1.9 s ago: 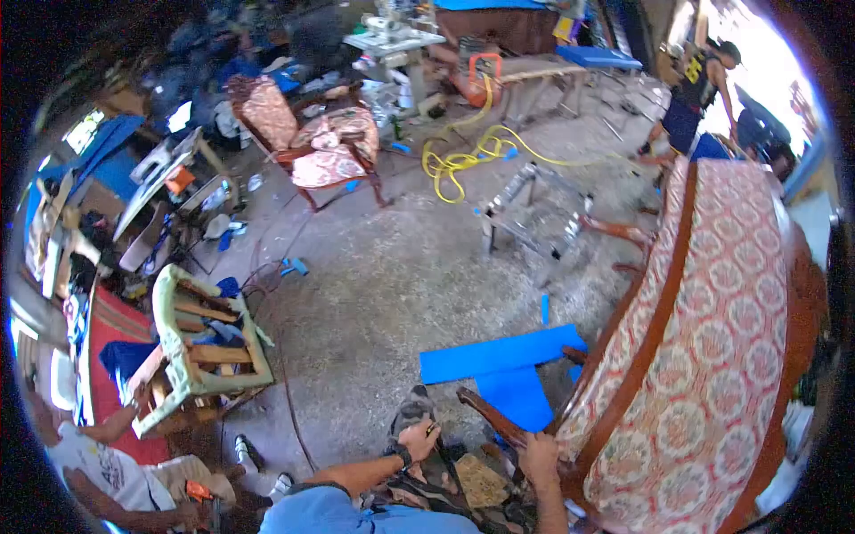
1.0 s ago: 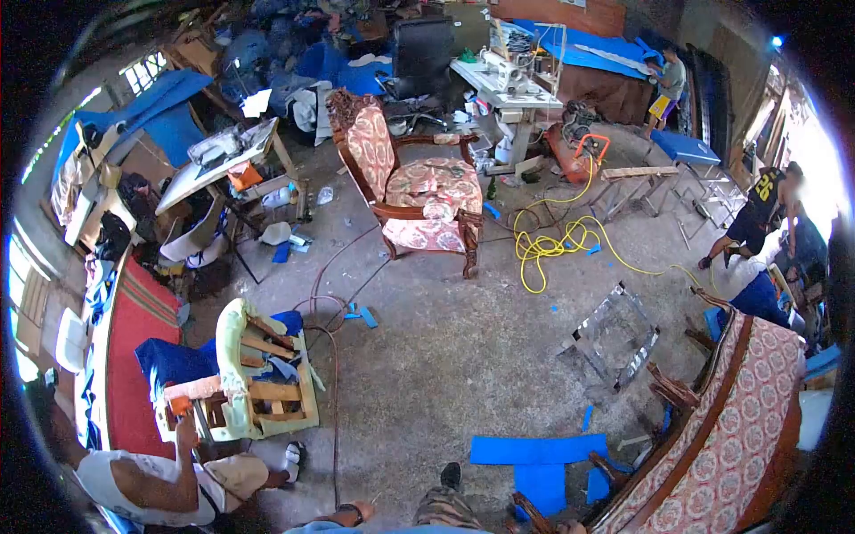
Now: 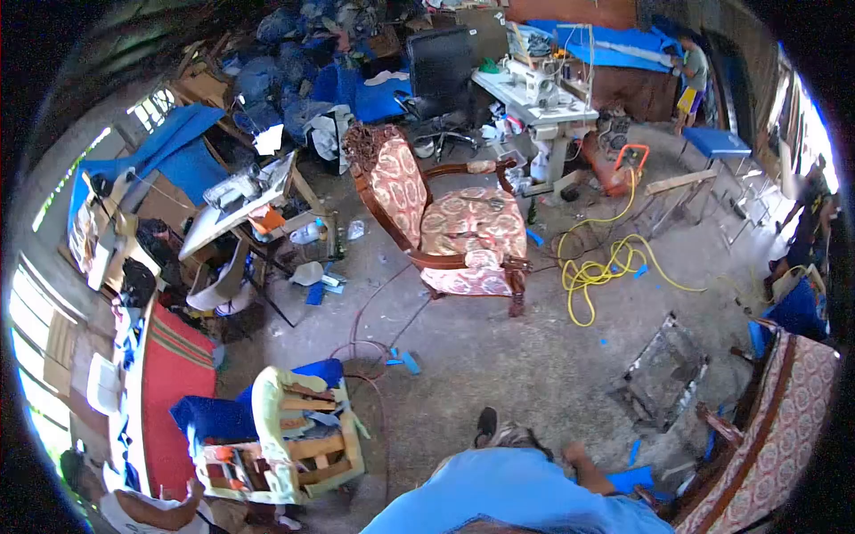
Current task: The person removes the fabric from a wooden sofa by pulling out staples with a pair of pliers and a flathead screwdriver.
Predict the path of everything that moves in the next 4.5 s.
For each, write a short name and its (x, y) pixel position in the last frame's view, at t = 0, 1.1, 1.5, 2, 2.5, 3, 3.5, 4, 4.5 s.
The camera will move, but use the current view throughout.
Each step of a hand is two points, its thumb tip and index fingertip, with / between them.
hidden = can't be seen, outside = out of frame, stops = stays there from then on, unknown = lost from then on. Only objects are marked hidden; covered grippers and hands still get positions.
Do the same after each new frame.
red-handled pliers: hidden hidden hidden (543, 336) (526, 514) outside outside outside outside
small flathead screwdriver: hidden hidden hidden hidden (556, 512) outside hidden hidden hidden
left hand: (424, 484)/(419, 490) (491, 224)/(495, 227) (482, 236)/(481, 227) (542, 330)/(541, 328) (537, 521)/(531, 505) outside outside outside outside
right hand: (555, 450)/(557, 450) (456, 467)/(456, 467) (433, 438)/(431, 446) (487, 424)/(495, 435) (515, 511)/(528, 526) outside outside outside outside

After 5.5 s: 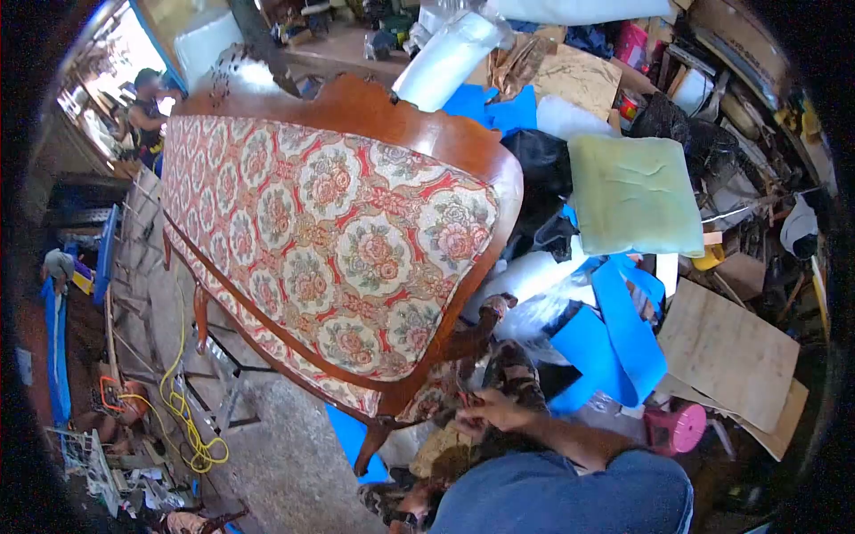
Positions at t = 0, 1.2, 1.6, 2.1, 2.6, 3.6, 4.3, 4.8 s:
red-handled pliers: (466, 399) (492, 257) (500, 253) (497, 231) (506, 246) (510, 334) (512, 211) (509, 212)
small flathead screwdriver: hidden hidden (441, 472) (436, 473) (435, 469) (473, 378) (448, 422) (447, 423)
left hand: (438, 481)/(445, 479) (446, 478)/(445, 462) (445, 477)/(454, 473) (444, 474)/(452, 476) (443, 472)/(449, 471) (487, 379)/(493, 370) (458, 426)/(449, 417) (458, 428)/(447, 417)
right hand: (460, 412)/(461, 413) (503, 242)/(490, 266) (501, 239)/(499, 264) (498, 245)/(510, 250) (500, 245)/(505, 267) (525, 352)/(528, 343) (538, 222)/(538, 198) (537, 225)/(537, 205)

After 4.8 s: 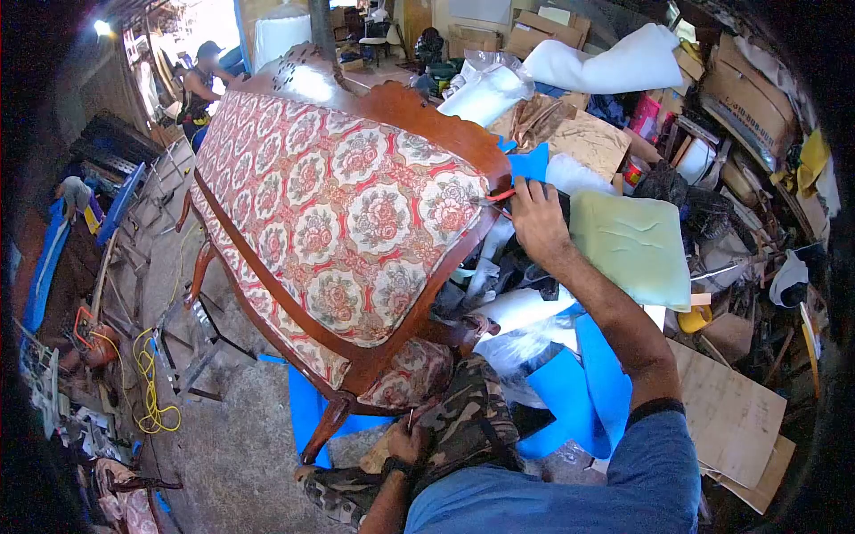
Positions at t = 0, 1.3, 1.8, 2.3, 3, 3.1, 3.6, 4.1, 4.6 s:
red-handled pliers: (497, 200) (490, 212) (492, 223) (552, 376) hidden hidden hidden hidden hidden
small flathead screwdriver: (409, 421) (407, 419) (408, 419) (398, 423) (331, 474) (367, 483) (394, 444) hidden hidden
left hand: (419, 426)/(410, 416) (414, 424)/(410, 420) (414, 423)/(411, 422) (407, 423)/(410, 421) (335, 467)/(347, 458) (355, 459)/(369, 457) (393, 454)/(389, 444) (387, 444)/(383, 441) (371, 446)/(366, 443)
right hand: (520, 213)/(521, 198) (487, 232)/(503, 231) (503, 224)/(512, 248) (546, 387)/(555, 382) (413, 454)/(405, 442) (413, 459)/(410, 447) (433, 439)/(432, 433) outside (394, 264)/(395, 266)

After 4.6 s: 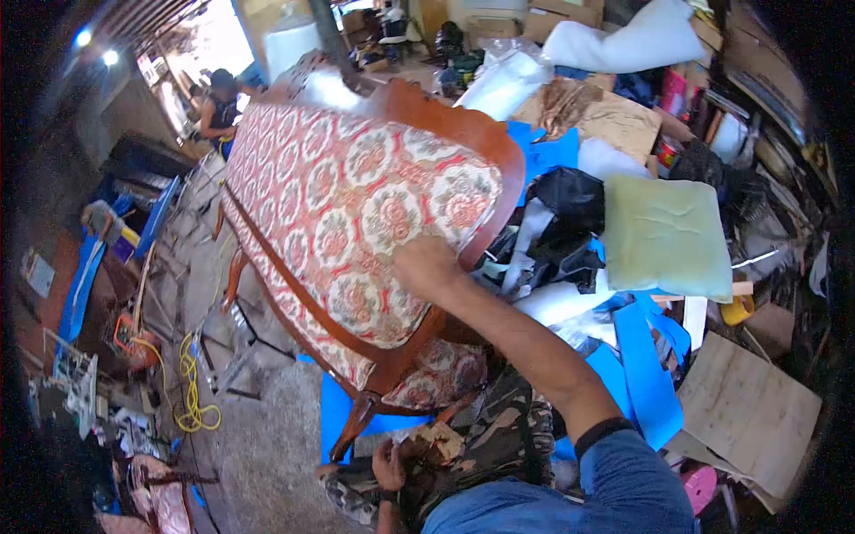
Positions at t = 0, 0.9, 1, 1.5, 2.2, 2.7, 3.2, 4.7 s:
upholstery needle with thread: hidden hidden hidden hidden (524, 248) (508, 193) (508, 191) (497, 195)
left hand: (395, 445)/(392, 442) (538, 455)/(537, 450) (510, 456)/(508, 451) (455, 427)/(449, 425) (488, 235)/(477, 192) (488, 224)/(489, 194) stops
right hand: (406, 265)/(409, 267) (660, 327)/(654, 330) (667, 335)/(662, 333) (626, 430)/(627, 431) (546, 245)/(543, 243) (512, 195)/(517, 201) (513, 194)/(519, 198) (504, 196)/(505, 197)

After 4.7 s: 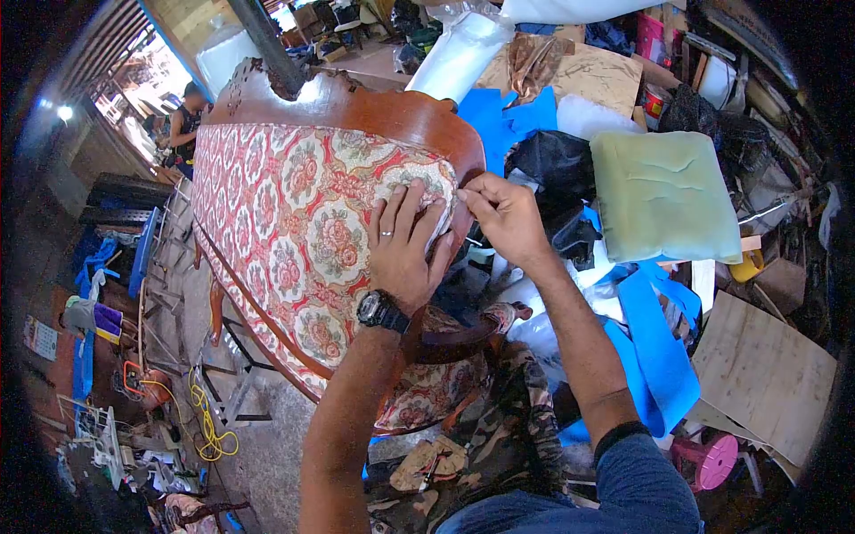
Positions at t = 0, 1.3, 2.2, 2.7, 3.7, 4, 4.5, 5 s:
upholstery needle with thread: (454, 195) hidden (570, 281) (449, 189) (447, 195) (454, 196) (461, 194) (454, 204)
left hand: (444, 235)/(439, 201) (525, 396)/(515, 368) (516, 390)/(507, 399) (526, 406)/(520, 412) stops
right hand: (462, 195)/(464, 195) (576, 368)/(569, 368) (575, 286)/(574, 282) (455, 193)/(466, 188) (452, 200)/(463, 202) (459, 198)/(469, 197) (464, 195)/(473, 200) (457, 199)/(462, 210)

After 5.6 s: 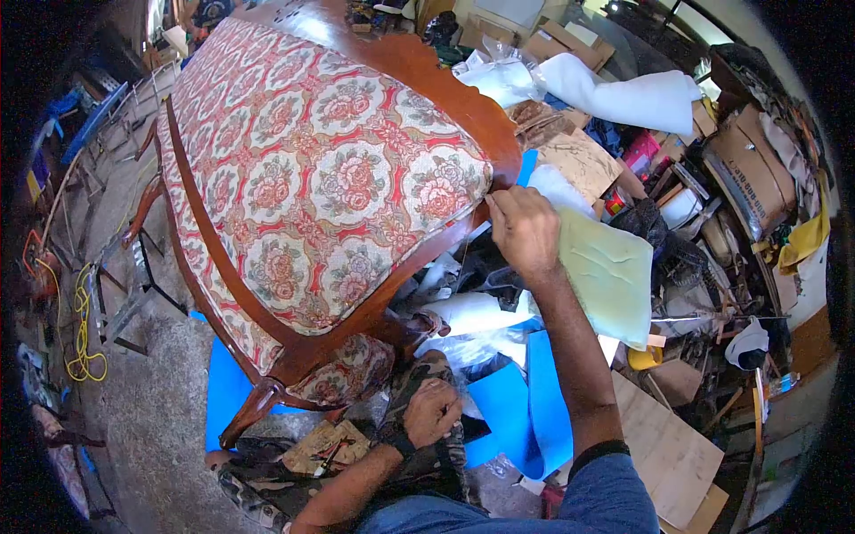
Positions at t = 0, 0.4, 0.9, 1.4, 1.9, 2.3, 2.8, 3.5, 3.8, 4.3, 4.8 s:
upholstery needle with thread: (485, 196) (484, 191) (464, 209) (467, 227) (477, 221) (484, 216) (492, 211) (460, 301) (461, 308) (466, 270) (489, 202)
left hand: (464, 404)/(452, 410) (465, 406)/(457, 409) (465, 408)/(452, 412) (379, 383)/(365, 355) (451, 386)/(451, 373) (376, 437)/(366, 437) (426, 456)/(428, 449) (458, 220)/(459, 207) (460, 212)/(458, 204) (469, 223)/(469, 219) (456, 227)/(468, 186)
right hand: (494, 205)/(497, 203) (488, 196)/(494, 197) (464, 219)/(474, 209) (462, 244)/(470, 235) (577, 384)/(567, 393) (512, 408)/(508, 412) (498, 217)/(493, 222) (459, 301)/(457, 303) (459, 315)/(456, 320) (475, 273)/(469, 271) (494, 209)/(496, 213)

